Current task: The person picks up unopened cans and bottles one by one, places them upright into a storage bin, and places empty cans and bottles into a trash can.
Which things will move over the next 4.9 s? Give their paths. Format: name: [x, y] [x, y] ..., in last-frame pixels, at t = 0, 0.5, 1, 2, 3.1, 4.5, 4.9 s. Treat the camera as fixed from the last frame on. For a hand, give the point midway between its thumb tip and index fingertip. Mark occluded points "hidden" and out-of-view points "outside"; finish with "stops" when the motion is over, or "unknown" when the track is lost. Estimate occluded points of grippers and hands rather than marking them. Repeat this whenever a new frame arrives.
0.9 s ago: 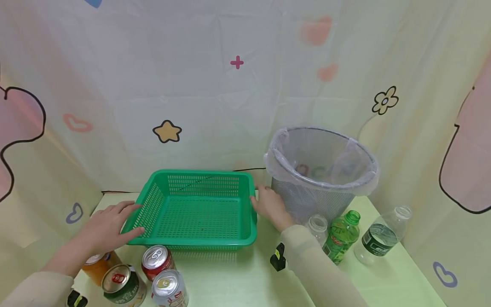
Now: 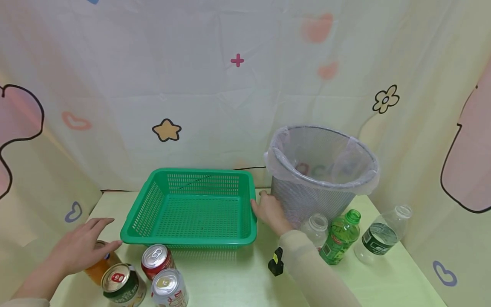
orange soda can: [102, 268] [102, 268] [102, 268] [104, 264] [104, 262] [96, 235] [101, 218]
left hand: [129, 227] [126, 231] [125, 237] [125, 247] [123, 248] [114, 221] [117, 206]

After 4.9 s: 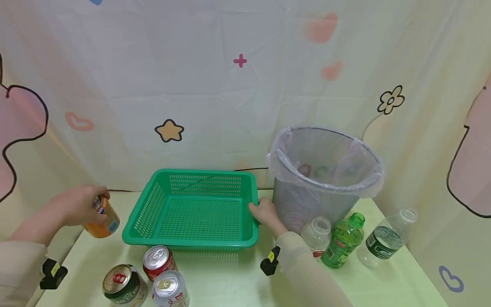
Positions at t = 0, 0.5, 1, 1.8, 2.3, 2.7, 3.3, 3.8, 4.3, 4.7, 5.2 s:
orange soda can: [102, 219] [116, 207] [137, 203] [158, 206] [164, 207] [164, 208] [166, 209] [168, 211] [168, 209] [169, 207] [170, 204]
left hand: [119, 206] [134, 195] [154, 191] [174, 195] [179, 196] [179, 197] stops

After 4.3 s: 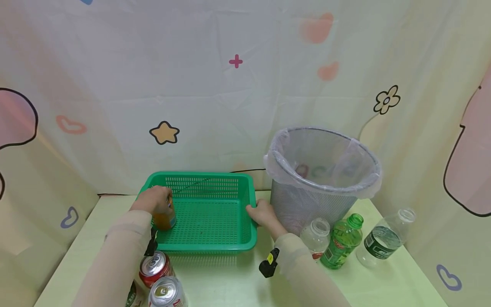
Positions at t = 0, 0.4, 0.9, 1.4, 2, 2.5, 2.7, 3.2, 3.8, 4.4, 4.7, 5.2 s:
orange soda can: [164, 213] [165, 210] [166, 207] [168, 203] [170, 198] stops

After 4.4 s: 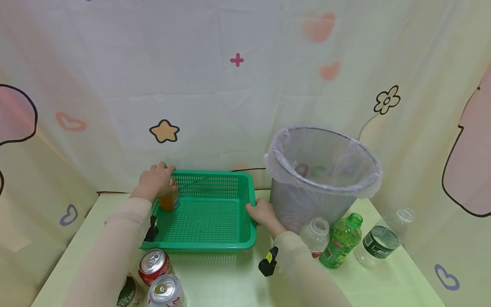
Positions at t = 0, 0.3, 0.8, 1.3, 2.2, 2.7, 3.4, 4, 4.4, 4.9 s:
left hand: [182, 177] [182, 175] [185, 175] [188, 179] [177, 200] [167, 216] [152, 238] [139, 261] [140, 274] [147, 278]

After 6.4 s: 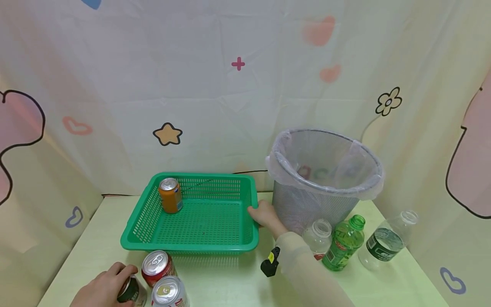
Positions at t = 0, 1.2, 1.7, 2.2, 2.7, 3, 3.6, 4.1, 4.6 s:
dark green can with gold lid: [129, 292] [130, 292] [128, 291] [123, 288] [117, 284] [116, 283] [117, 275] [112, 261] [112, 248]
left hand: [148, 281] [148, 282] [146, 281] [140, 277] [134, 274] [133, 272] [133, 265] [130, 252] [129, 239]

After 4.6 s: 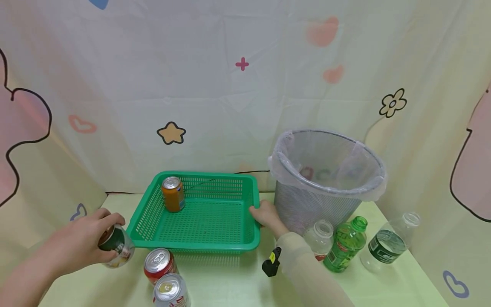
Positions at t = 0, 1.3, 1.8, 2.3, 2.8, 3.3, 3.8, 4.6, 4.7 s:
dark green can with gold lid: [115, 244] [142, 216] [154, 212] [162, 211] [164, 212] stops
left hand: [132, 236] [156, 208] [167, 204] [176, 203] stops

